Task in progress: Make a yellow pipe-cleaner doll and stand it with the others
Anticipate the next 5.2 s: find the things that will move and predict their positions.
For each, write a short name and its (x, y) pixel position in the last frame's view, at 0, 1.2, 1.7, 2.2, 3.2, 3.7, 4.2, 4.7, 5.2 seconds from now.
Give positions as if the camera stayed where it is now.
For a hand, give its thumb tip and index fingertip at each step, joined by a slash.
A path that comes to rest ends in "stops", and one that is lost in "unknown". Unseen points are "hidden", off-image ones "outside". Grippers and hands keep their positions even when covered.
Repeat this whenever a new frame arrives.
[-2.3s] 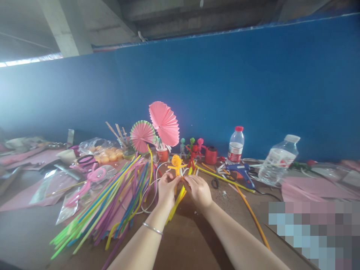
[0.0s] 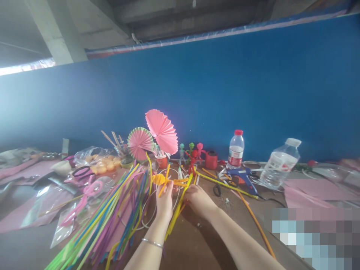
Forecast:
yellow pipe-cleaner doll: (167, 181) (180, 186) (195, 205) (188, 195) (180, 187) (187, 168) (195, 179) (195, 183) (189, 174)
yellow-orange pipe cleaner: hidden (204, 200) (219, 181) (217, 162) (207, 160) (209, 165) (215, 169) (215, 171) (216, 169)
left hand: (173, 182)/(170, 181) (191, 195)/(185, 179) (177, 195)/(179, 164) (205, 180)/(204, 178) (195, 161)/(196, 160) (200, 164)/(201, 165) (203, 168)/(212, 159) (204, 166)/(211, 159) (205, 163)/(207, 165)

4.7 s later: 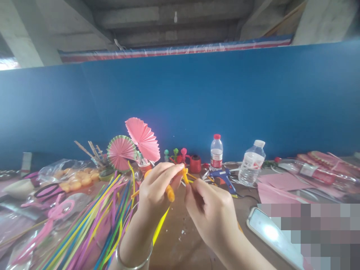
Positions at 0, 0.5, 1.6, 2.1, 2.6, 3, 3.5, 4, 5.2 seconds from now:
yellow pipe-cleaner doll: (170, 193) (164, 183) (174, 177) (166, 203) (183, 188) (167, 203) (168, 201) (179, 180) (174, 183)
yellow-orange pipe cleaner: (186, 179) (187, 176) (220, 173) (193, 178) (230, 185) (195, 172) (195, 170) (205, 180) (205, 175)
left hand: (179, 175)/(185, 167) (179, 171)/(181, 173) (184, 180)/(186, 184) (185, 176)/(183, 182) (188, 190)/(188, 198) (184, 176)/(185, 182) (186, 175)/(185, 181) (187, 175)/(191, 177) (188, 174)/(188, 178)
right hand: (191, 188)/(194, 205) (194, 177)/(191, 186) (188, 181)/(186, 187) (194, 181)/(192, 184) (195, 182)/(195, 188) (190, 175)/(188, 169) (187, 176)/(189, 179) (190, 173)/(194, 181) (192, 175)/(193, 180)

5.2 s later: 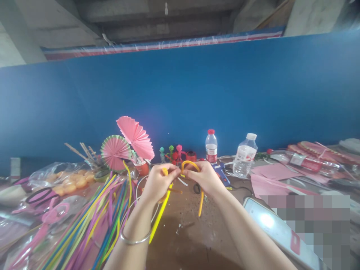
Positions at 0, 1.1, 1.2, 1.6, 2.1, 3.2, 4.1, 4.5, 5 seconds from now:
yellow pipe-cleaner doll: (167, 180) (174, 175) (170, 173) (165, 177) (167, 184) (165, 173) (174, 175) (176, 176) (177, 179)
yellow-orange pipe cleaner: (198, 170) (183, 168) (218, 175) (183, 176) (211, 171) (180, 171) (188, 171) (189, 172) (188, 177)
left hand: (181, 170)/(181, 174) (179, 172)/(182, 171) (178, 170)/(180, 169) (178, 173)/(179, 178) (173, 171)/(176, 173) (178, 168)/(178, 173) (180, 174)/(182, 176) (183, 176)/(184, 176) (184, 181)/(184, 187)
right hand: (185, 172)/(186, 176) (188, 169)/(183, 172) (184, 174)/(178, 177) (186, 174)/(188, 180) (180, 179)/(179, 187) (184, 177)/(183, 183) (195, 169)/(194, 173) (192, 171)/(196, 178) (190, 174)/(195, 181)

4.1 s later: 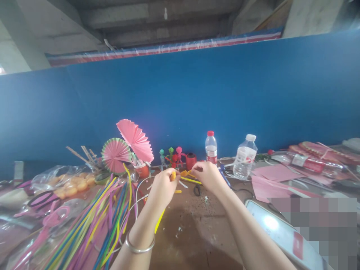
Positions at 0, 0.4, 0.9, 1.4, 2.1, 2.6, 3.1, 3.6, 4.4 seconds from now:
yellow pipe-cleaner doll: (173, 177) (175, 178) (176, 182) (170, 183) (174, 193) (167, 190) (174, 194) (167, 202) (174, 196)
yellow-orange pipe cleaner: (187, 173) (188, 174) (188, 180) (185, 177) (185, 178) (182, 176) (181, 178) (185, 180) (191, 186)
left hand: (179, 177)/(181, 178) (182, 179)/(183, 178) (183, 183)/(183, 189) (174, 171)/(174, 177) (182, 189)/(181, 194) (173, 170)/(172, 172) (181, 183)/(180, 189) (182, 190)/(180, 193) (186, 184)/(182, 182)
right hand: (195, 171)/(193, 176) (192, 173)/(195, 180) (190, 176)/(194, 183) (185, 178)/(188, 186) (189, 174)/(190, 181) (191, 179)/(194, 186) (186, 176)/(187, 182) (187, 177)/(191, 182) (188, 178)/(188, 183)

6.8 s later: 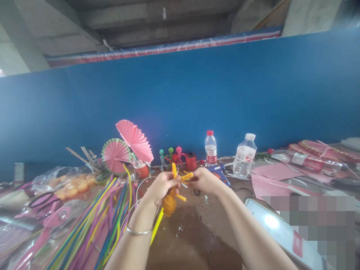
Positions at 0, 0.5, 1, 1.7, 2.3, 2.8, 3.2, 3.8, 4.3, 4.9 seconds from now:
yellow pipe-cleaner doll: (171, 196) (174, 192) (172, 193) (171, 193) (170, 200) (173, 188) (171, 188) (172, 193) (169, 186) (170, 184)
yellow-orange pipe cleaner: (187, 176) (187, 173) (182, 178) (180, 179) (182, 177) (184, 174) (188, 173) (184, 174) (182, 170) (177, 166)
left hand: (183, 179)/(180, 183) (183, 180)/(183, 179) (180, 179)/(179, 186) (179, 179)/(178, 186) (181, 187)/(179, 193) (181, 178)/(179, 174) (180, 176)/(176, 172) (179, 184)/(177, 180) (176, 176)/(174, 171) (175, 173)/(175, 171)
right hand: (191, 184)/(192, 189) (195, 169)/(195, 174) (187, 178)/(186, 182) (186, 186)/(187, 191) (187, 179)/(188, 185) (186, 184)/(188, 188) (184, 179)/(186, 184) (188, 174)/(188, 177) (179, 180)/(178, 181) (182, 177)/(181, 178)

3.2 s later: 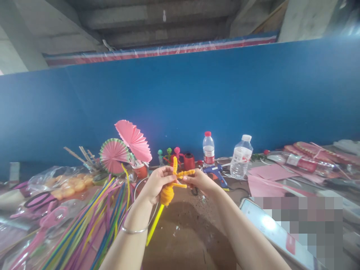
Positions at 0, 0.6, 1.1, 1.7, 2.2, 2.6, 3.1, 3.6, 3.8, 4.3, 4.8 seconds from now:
yellow pipe-cleaner doll: (169, 187) (170, 193) (167, 185) (168, 184) (170, 195) (169, 195) (170, 187) (171, 187) (173, 190) (168, 196) (166, 192)
yellow-orange pipe cleaner: (186, 173) (182, 174) (180, 170) (175, 166) (188, 180) (180, 174) (181, 169) (185, 170) (189, 176) (185, 180) (177, 177)
left hand: (178, 176)/(174, 172) (177, 183)/(174, 180) (173, 176)/(172, 171) (173, 173)/(173, 171) (182, 186)/(180, 181) (177, 185)/(176, 181) (176, 177)/(175, 173) (177, 175)/(176, 173) (180, 179)/(178, 177) (179, 188)/(178, 184) (177, 185)/(174, 179)
right hand: (181, 179)/(184, 184) (186, 174)/(185, 176) (177, 180)/(176, 181) (180, 176)/(179, 178) (185, 176)/(185, 178) (182, 180)/(181, 182) (182, 179)/(179, 179) (184, 179)/(182, 179) (184, 181)/(185, 182) (187, 180)/(186, 182) (176, 177)/(176, 178)

